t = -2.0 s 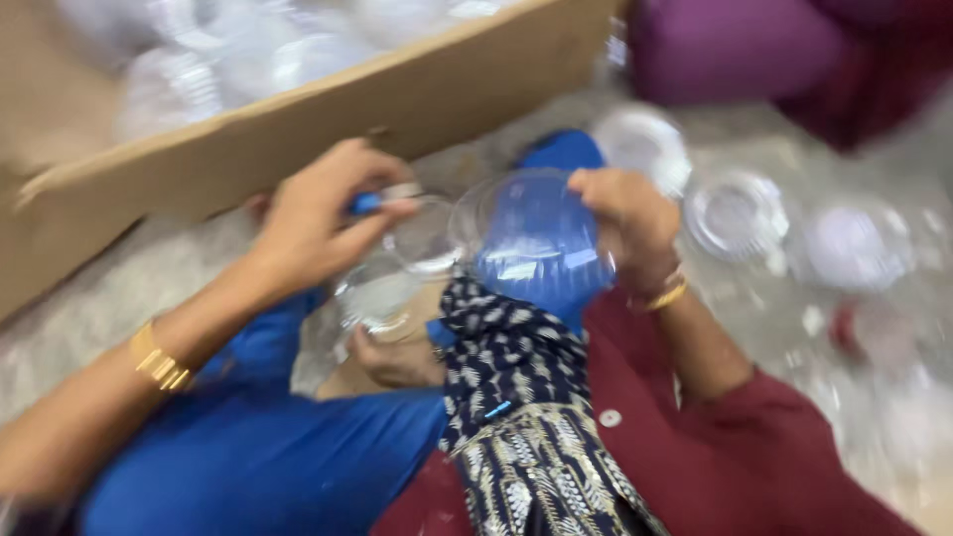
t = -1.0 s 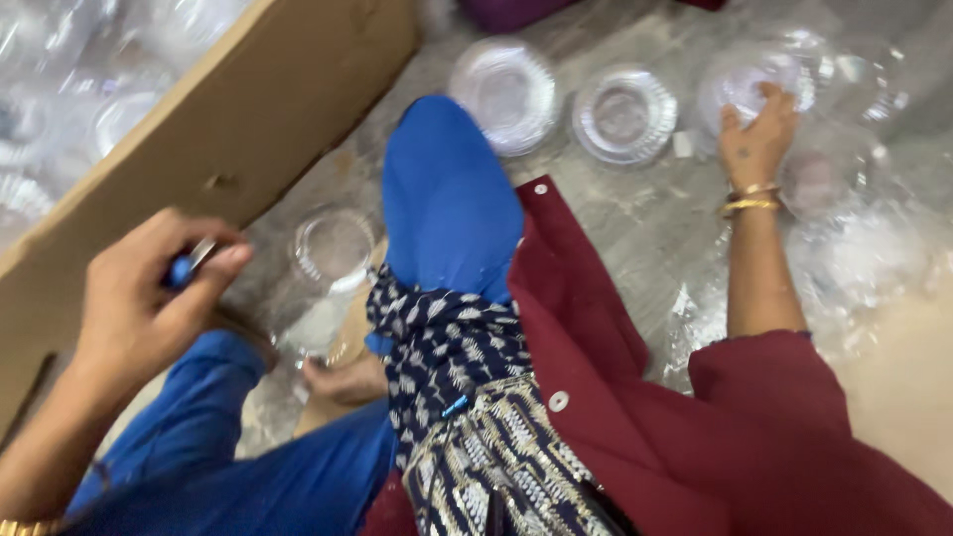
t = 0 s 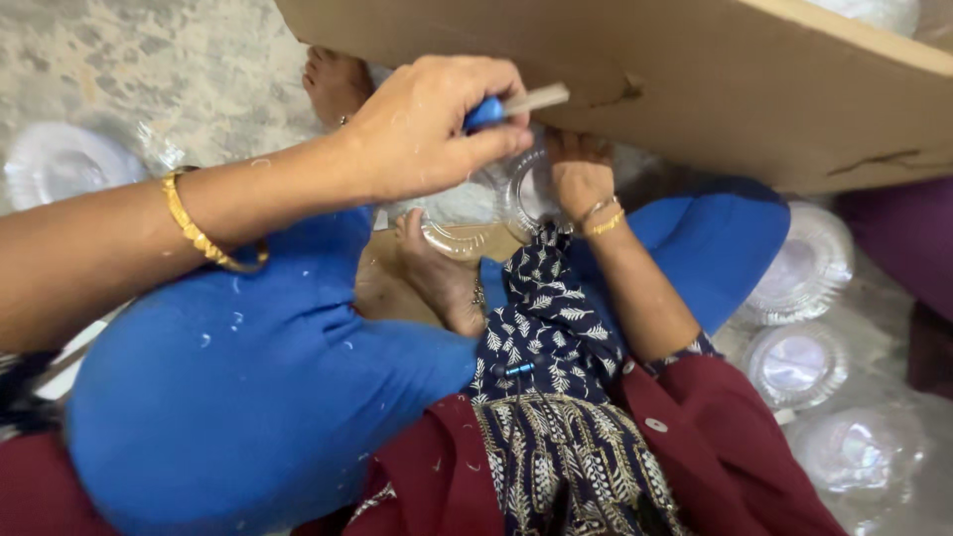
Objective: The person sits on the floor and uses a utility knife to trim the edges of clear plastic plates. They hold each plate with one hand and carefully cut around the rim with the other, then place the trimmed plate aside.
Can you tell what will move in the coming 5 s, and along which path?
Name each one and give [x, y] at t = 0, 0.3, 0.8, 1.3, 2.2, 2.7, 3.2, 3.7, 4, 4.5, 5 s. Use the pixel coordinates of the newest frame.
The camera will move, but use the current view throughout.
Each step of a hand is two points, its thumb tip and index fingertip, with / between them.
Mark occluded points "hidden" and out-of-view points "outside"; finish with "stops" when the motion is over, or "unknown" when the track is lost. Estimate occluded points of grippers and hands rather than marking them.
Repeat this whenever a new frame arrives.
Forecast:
blue-handled utility knife: [500, 109] [490, 136] [440, 77] [413, 72] [433, 10] [477, 101] [475, 132] [454, 142] [477, 125] [461, 112] [447, 138]
clear plastic plate: hidden hidden [525, 118] [521, 132] [545, 134] [550, 211] [547, 215] [555, 191] [552, 212] [549, 196] [542, 190]
left hand: [523, 140]/[510, 117] [512, 167]/[501, 146] [465, 93]/[446, 46] [453, 71]/[452, 67] [433, 23]/[441, 12] [479, 198]/[486, 109] [469, 239]/[456, 144] [486, 184]/[443, 148] [476, 227]/[475, 131] [482, 199]/[450, 127] [473, 205]/[444, 139]
right hand: [546, 157]/[546, 116] [542, 177]/[538, 163] [589, 65]/[588, 70] [599, 68]/[569, 72] [603, 86]/[601, 52] [566, 127]/[541, 115] [558, 129]/[536, 124] [575, 111]/[558, 103] [564, 127]/[545, 120] [572, 112]/[555, 104] [570, 107]/[554, 99]

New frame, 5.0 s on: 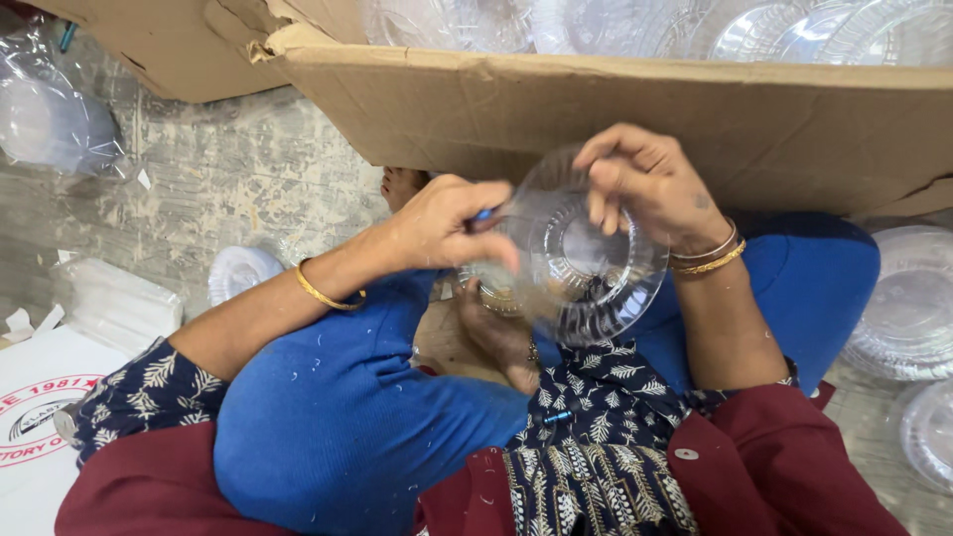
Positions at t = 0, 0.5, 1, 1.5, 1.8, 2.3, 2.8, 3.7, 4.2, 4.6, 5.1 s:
blue-handled utility knife: [485, 214] [495, 189] [492, 178] [490, 197] [484, 174] [492, 185] [490, 176] [480, 172] [486, 191] [480, 189] [484, 179]
clear plastic plate: [584, 246] [589, 248] [586, 240] [584, 239] [592, 230] [588, 232] [586, 231] [584, 225] [589, 230] [585, 221] [584, 222]
left hand: [513, 269]/[486, 215] [515, 268]/[491, 200] [509, 270]/[490, 189] [514, 257]/[472, 208] [516, 248]/[479, 189] [514, 248]/[472, 199] [512, 244]/[484, 185] [511, 225]/[481, 183] [511, 233]/[466, 203] [510, 213]/[469, 199] [509, 214]/[470, 191]
right hand: [601, 165]/[586, 161] [599, 171]/[584, 167] [605, 164]/[589, 161] [607, 158]/[592, 154] [613, 152]/[598, 151] [608, 154]/[595, 151] [608, 152]/[592, 152] stops

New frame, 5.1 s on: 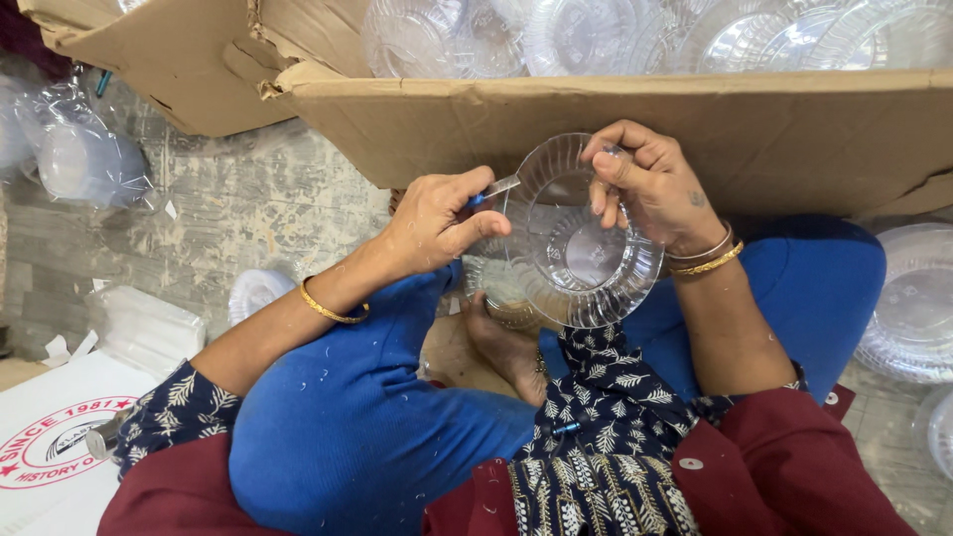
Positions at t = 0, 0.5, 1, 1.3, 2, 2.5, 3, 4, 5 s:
blue-handled utility knife: [482, 195] [479, 205] [477, 178] [481, 191] [478, 222] [480, 190] [479, 192] [478, 191] [478, 208]
left hand: [509, 227]/[471, 207] [505, 243]/[474, 209] [509, 255]/[482, 181] [510, 260]/[479, 200] [515, 252]/[468, 222] [510, 244]/[482, 194] [510, 242]/[480, 198] [509, 236]/[478, 194] [508, 244]/[462, 216]

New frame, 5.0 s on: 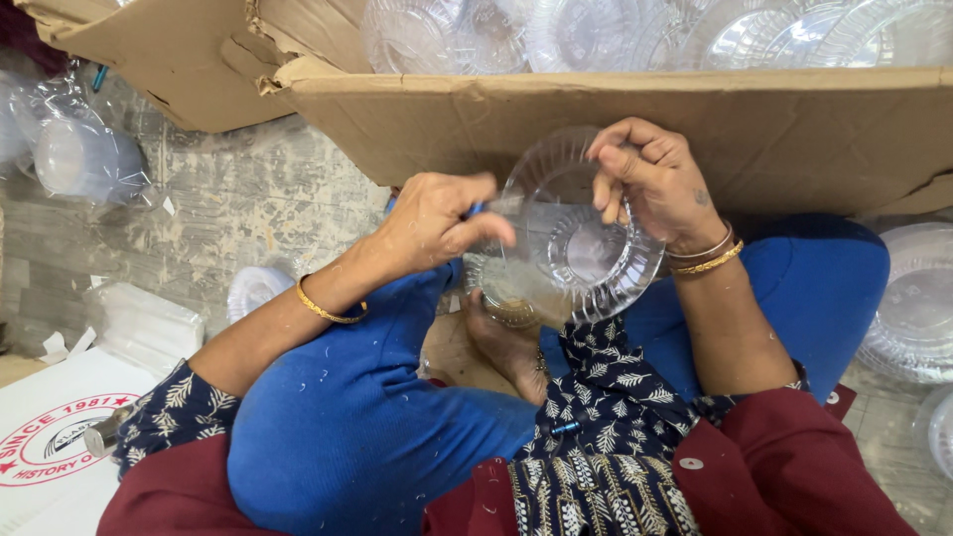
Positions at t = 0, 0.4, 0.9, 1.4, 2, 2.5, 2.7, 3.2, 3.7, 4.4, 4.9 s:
blue-handled utility knife: [481, 205] [480, 187] [485, 197] [479, 181] [480, 197] [474, 192] [474, 189] [473, 185] [470, 183] [460, 170] [470, 180]
clear plastic plate: [582, 225] [579, 223] [582, 224] [578, 219] [579, 220] [572, 214] [571, 215] [571, 215] [567, 217] [540, 224] [548, 211]
left hand: [511, 242]/[464, 214] [509, 233]/[474, 196] [511, 235]/[466, 210] [507, 220]/[476, 190] [511, 232]/[465, 209] [503, 215]/[467, 203] [501, 213]/[469, 197] [501, 211]/[472, 195] [492, 201]/[464, 190] [489, 171]/[468, 174] [496, 188]/[481, 183]
right hand: [609, 150]/[597, 154] [606, 150]/[595, 154] [609, 147]/[595, 151] [608, 145]/[594, 152] [607, 144]/[595, 151] [608, 142]/[596, 149] [607, 141]/[593, 149] [607, 140]/[593, 149] [600, 146]/[586, 151] [571, 183]/[560, 168] [583, 156]/[571, 145]

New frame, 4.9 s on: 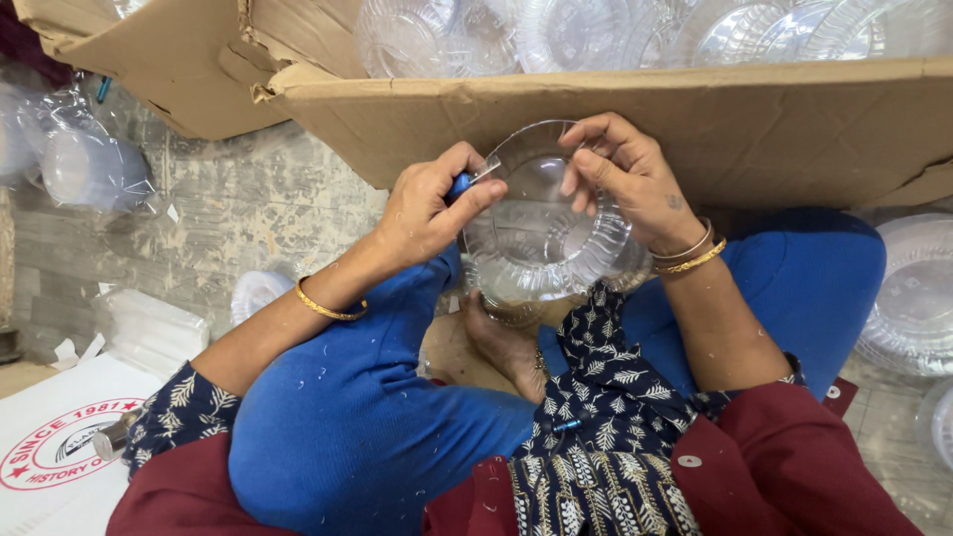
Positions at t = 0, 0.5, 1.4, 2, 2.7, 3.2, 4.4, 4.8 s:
blue-handled utility knife: [468, 180] [476, 180] [482, 191] [480, 192] [485, 213] [485, 197] [498, 200] [485, 228]
clear plastic plate: [546, 210] [555, 242] [554, 249] [550, 251] [559, 256] [575, 251] [582, 255] [585, 231]
left hand: [494, 188]/[479, 183] [507, 226]/[481, 182] [507, 239]/[488, 200] [503, 245]/[487, 200] [509, 283]/[468, 222] [507, 291]/[483, 199] [513, 299]/[496, 201] [520, 265]/[479, 221]
right hand: [580, 154]/[569, 143] [571, 179]/[557, 172] [568, 186]/[555, 181] [565, 185]/[554, 182] [571, 193]/[559, 187] [584, 182]/[572, 176] [589, 184]/[574, 180] [599, 164]/[588, 156]

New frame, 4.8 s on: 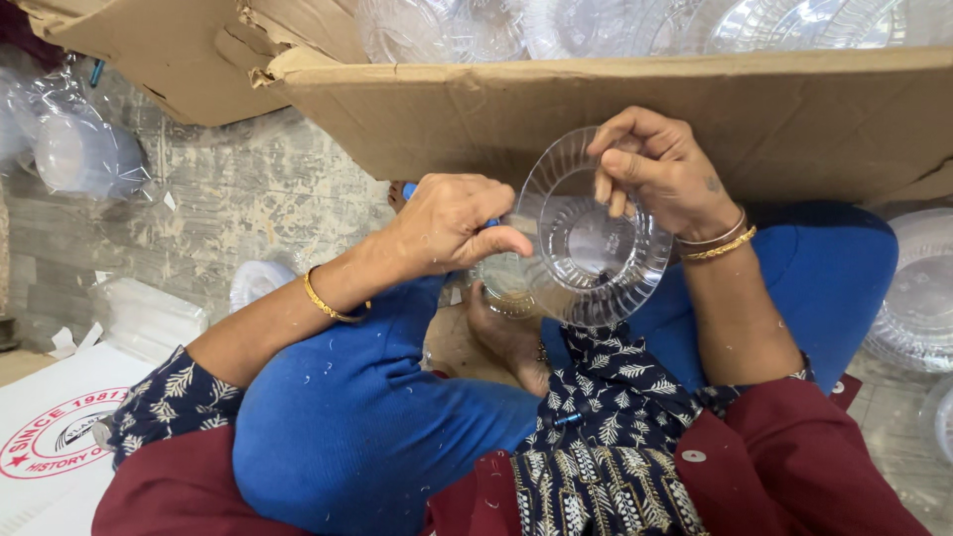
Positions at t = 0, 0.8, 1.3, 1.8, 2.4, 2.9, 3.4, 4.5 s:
blue-handled utility knife: [493, 222] [494, 215] [495, 216] [499, 194] [507, 195] [511, 211] [497, 205] [491, 191]
clear plastic plate: [594, 226] [598, 229] [593, 215] [591, 224] [595, 269] [593, 265] [593, 244] [605, 213]
left hand: [528, 260]/[486, 215] [533, 268]/[491, 215] [528, 254]/[484, 212] [529, 266]/[485, 203] [520, 287]/[501, 201] [524, 296]/[494, 219] [524, 256]/[492, 209] [518, 202]/[488, 196]
right hand: [609, 157]/[599, 149] [613, 158]/[602, 150] [615, 146]/[606, 140] [610, 153]/[601, 145] [594, 195]/[581, 190] [591, 193]/[578, 188] [596, 171]/[588, 165] [636, 139]/[624, 134]

